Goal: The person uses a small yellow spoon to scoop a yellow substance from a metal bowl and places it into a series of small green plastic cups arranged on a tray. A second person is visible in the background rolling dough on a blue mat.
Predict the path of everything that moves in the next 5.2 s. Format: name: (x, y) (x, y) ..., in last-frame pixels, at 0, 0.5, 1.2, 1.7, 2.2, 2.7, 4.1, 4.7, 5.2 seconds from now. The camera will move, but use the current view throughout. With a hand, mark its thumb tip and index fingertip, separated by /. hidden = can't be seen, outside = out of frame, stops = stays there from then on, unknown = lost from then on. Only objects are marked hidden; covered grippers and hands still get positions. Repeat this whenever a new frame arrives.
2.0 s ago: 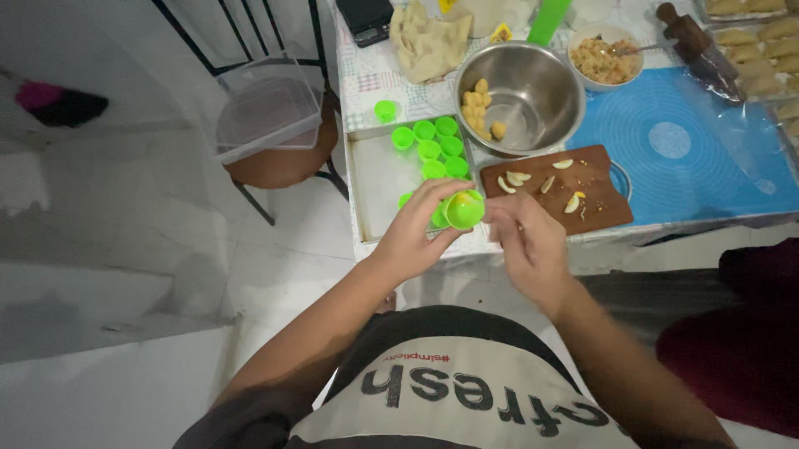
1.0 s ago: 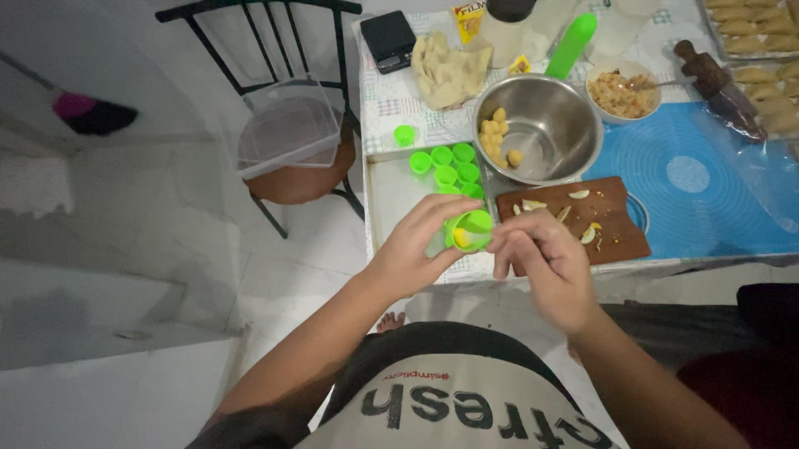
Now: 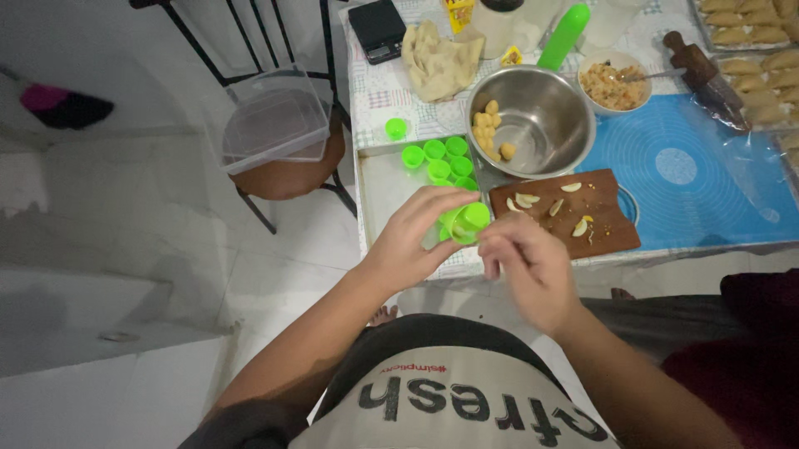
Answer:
small yellow-tipped brush with clear handle: (472, 229) (480, 229) (487, 219) (487, 230) (477, 231) (475, 226) (490, 242) (485, 248) (489, 219)
small green plastic cup: (469, 222) (470, 226) (466, 231) (461, 230) (463, 231) (459, 229) (454, 230) (459, 231) (453, 215)
left hand: (460, 245)/(474, 195) (455, 245)/(479, 205) (459, 237)/(478, 209) (451, 236)/(473, 210) (453, 240)/(473, 207) (455, 240)/(472, 205) (465, 255)/(494, 212) (466, 266)/(499, 203) (465, 252)/(477, 185)
right hand: (493, 240)/(482, 243) (499, 247)/(485, 238) (495, 236)/(488, 238) (504, 243)/(497, 236) (514, 220)/(505, 218) (513, 223)/(505, 221) (517, 251)/(508, 261) (503, 268)/(491, 260) (528, 219)/(518, 218)

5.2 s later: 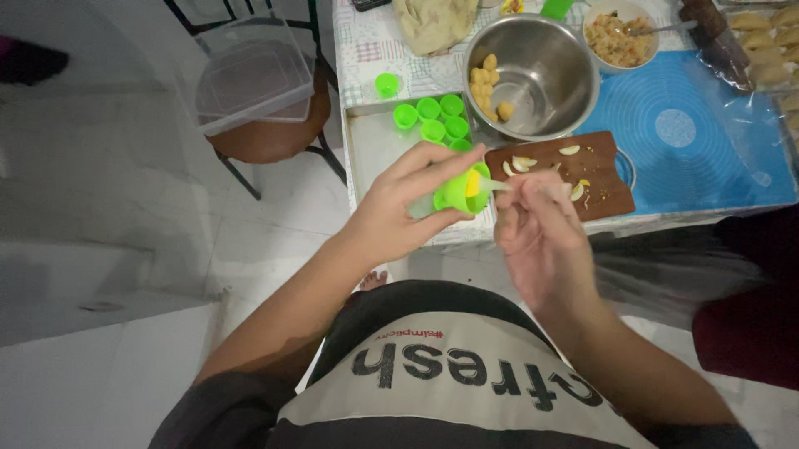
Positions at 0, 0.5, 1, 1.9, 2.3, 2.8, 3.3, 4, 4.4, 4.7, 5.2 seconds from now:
small yellow-tipped brush with clear handle: (492, 185) (481, 169) (483, 188) (476, 184) (451, 188) (444, 188) (459, 202) (449, 203) (440, 201) (441, 197) (445, 205)
small green plastic cup: (463, 190) (435, 154) (405, 140) (430, 136) stops
small green plastic cup: (387, 85) (387, 85) (387, 85) (387, 85) (406, 93) (397, 104) (417, 180) (424, 178) (410, 177) (402, 176) (399, 185)
left hand: (466, 222)/(482, 148) (435, 192)/(433, 139) (410, 165)/(402, 142) (393, 115)/(389, 97) (402, 117)/(401, 107) (412, 131)/(391, 123) (424, 212)/(427, 183) (431, 207)/(428, 178) (415, 207)/(415, 176) (412, 208)/(406, 177) (405, 215)/(407, 183)
right hand: (534, 185)/(524, 184) (516, 189)/(513, 182) (514, 192)/(507, 191) (498, 187)/(493, 187) (458, 192)/(455, 190) (444, 193)/(445, 183) (466, 207)/(463, 201) (458, 202)/(455, 201) (446, 201)/(443, 200) (453, 198)/(449, 198) (462, 200)/(456, 202)

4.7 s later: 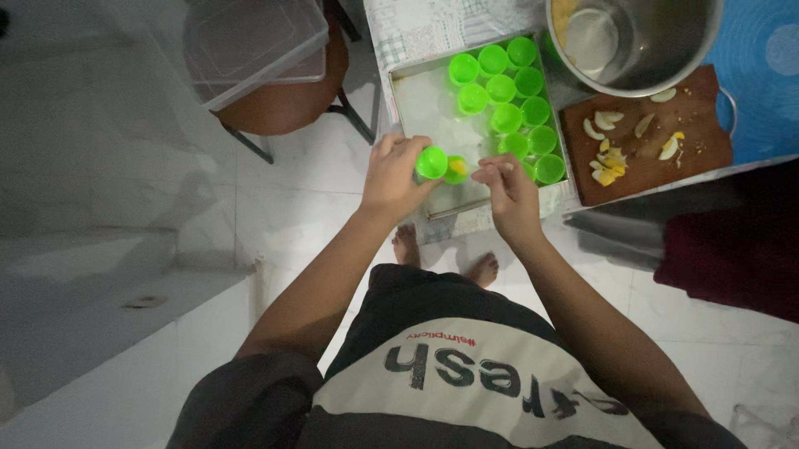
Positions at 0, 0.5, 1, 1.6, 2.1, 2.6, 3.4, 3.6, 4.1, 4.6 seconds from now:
small yellow-tipped brush with clear handle: (474, 168) (477, 172) (476, 169) (459, 189) (462, 205) (486, 236) (504, 221) (533, 225) (520, 204) (521, 209)
small green plastic cup: (431, 162) (426, 167) (427, 171) (445, 180) (461, 198) (479, 225) (489, 226) (490, 227) (495, 228) (502, 222)
left hand: (439, 183)/(430, 146) (428, 187)/(429, 147) (429, 192)/(431, 153) (447, 205)/(449, 154) (467, 222)/(463, 169) (466, 243)/(492, 199) (453, 237)/(506, 204) (465, 238)/(511, 204) (470, 234)/(518, 206) (474, 224)/(529, 195)
right hand: (490, 170)/(484, 169) (498, 167)/(489, 167) (511, 162)/(499, 163) (470, 195)/(460, 194) (484, 226)/(475, 218) (516, 246)/(499, 242) (537, 200)/(527, 205) (554, 241)/(547, 240) (544, 206)/(535, 202) (581, 194)/(567, 201)

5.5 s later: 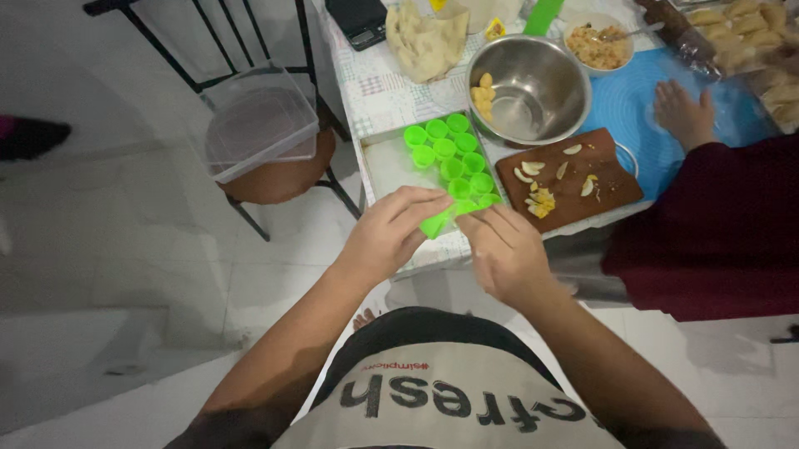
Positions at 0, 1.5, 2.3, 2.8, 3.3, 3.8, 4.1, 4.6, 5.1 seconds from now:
small yellow-tipped brush with clear handle: (456, 218) (467, 221) (461, 229) (458, 227) (439, 217) (434, 225) (445, 211) (476, 207) (472, 209)
small green plastic cup: (437, 222) (451, 213) (443, 236) (436, 231) (430, 211) (420, 207) (418, 204) (413, 186) (403, 194)
left hand: (422, 233)/(447, 199) (463, 244)/(462, 182) (441, 262)/(468, 203) (437, 258)/(453, 197) (432, 235)/(438, 181) (424, 230)/(428, 186) (421, 229)/(420, 191) (418, 203)/(407, 177) (410, 214)/(396, 189)
right hand: (466, 234)/(464, 222) (488, 229)/(476, 231) (486, 256)/(468, 236) (487, 219)/(478, 221) (477, 213)/(467, 212) (445, 231)/(438, 228) (477, 208)/(472, 212) (509, 204)/(502, 206) (498, 202)/(496, 205)

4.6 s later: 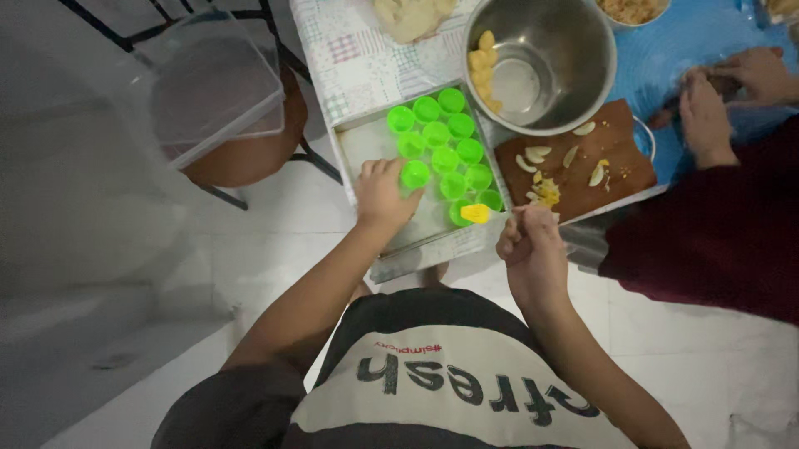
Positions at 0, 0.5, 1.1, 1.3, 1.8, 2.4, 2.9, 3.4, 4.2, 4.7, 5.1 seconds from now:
small yellow-tipped brush with clear handle: (494, 213) (488, 214) (440, 210) (404, 206) (393, 203) (425, 191) (459, 157) (511, 127) stops
small green plastic cup: (415, 175) (405, 186) (390, 206) (386, 210) (379, 206) (454, 112) stops
left hand: (421, 192)/(405, 160) (411, 204)/(392, 176) (395, 229)/(372, 197) (389, 226)/(371, 199) (385, 223)/(369, 195) (384, 214)/(368, 177) (421, 132)/(423, 104) outside outside outside outside
right hand: (534, 211)/(525, 213) (520, 206)/(517, 210) (461, 207)/(451, 205) (414, 210)/(409, 203) (405, 192)/(398, 198) (442, 185)/(438, 185) (489, 153)/(475, 151) (554, 126)/(532, 125) (557, 117)/(536, 119) stops

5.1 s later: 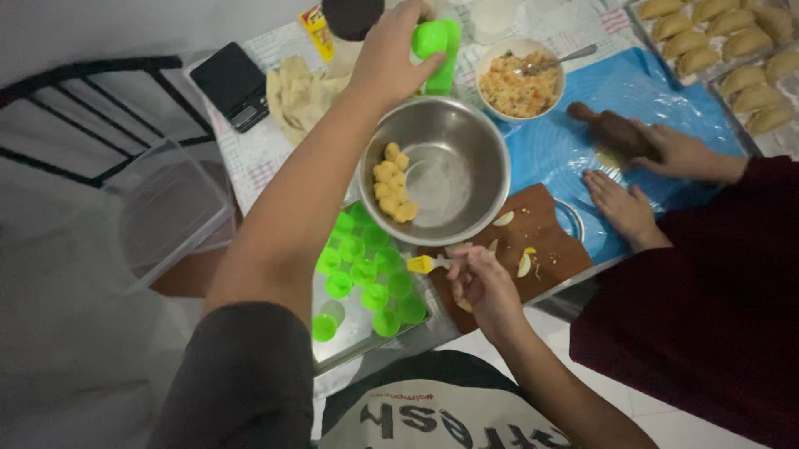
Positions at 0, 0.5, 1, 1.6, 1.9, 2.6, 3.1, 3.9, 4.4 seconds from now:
small yellow-tipped brush with clear handle: (438, 263) (410, 288) (389, 304) (402, 314) (396, 318) (403, 314) (409, 296) (359, 340) (364, 382)
small green plastic cup: (429, 40) (311, 269) (341, 324) (357, 318) (357, 313) (351, 313) (355, 314) (355, 333) (351, 375)
left hand: (438, 55)/(426, 19) (324, 283)/(309, 249) (348, 343)/(339, 308) (364, 334)/(355, 303) (361, 329)/(352, 298) (359, 330)/(349, 299) (361, 329)/(353, 300) (368, 352)/(354, 313) (369, 391)/(352, 349)
right hand: (476, 255)/(457, 255) (438, 279)/(424, 279) (396, 312)/(393, 301) (406, 320)/(405, 310) (401, 329)/(401, 318) (417, 313)/(412, 308) (437, 291)/(428, 289) (384, 359)/(369, 348) (387, 389)/(378, 388)

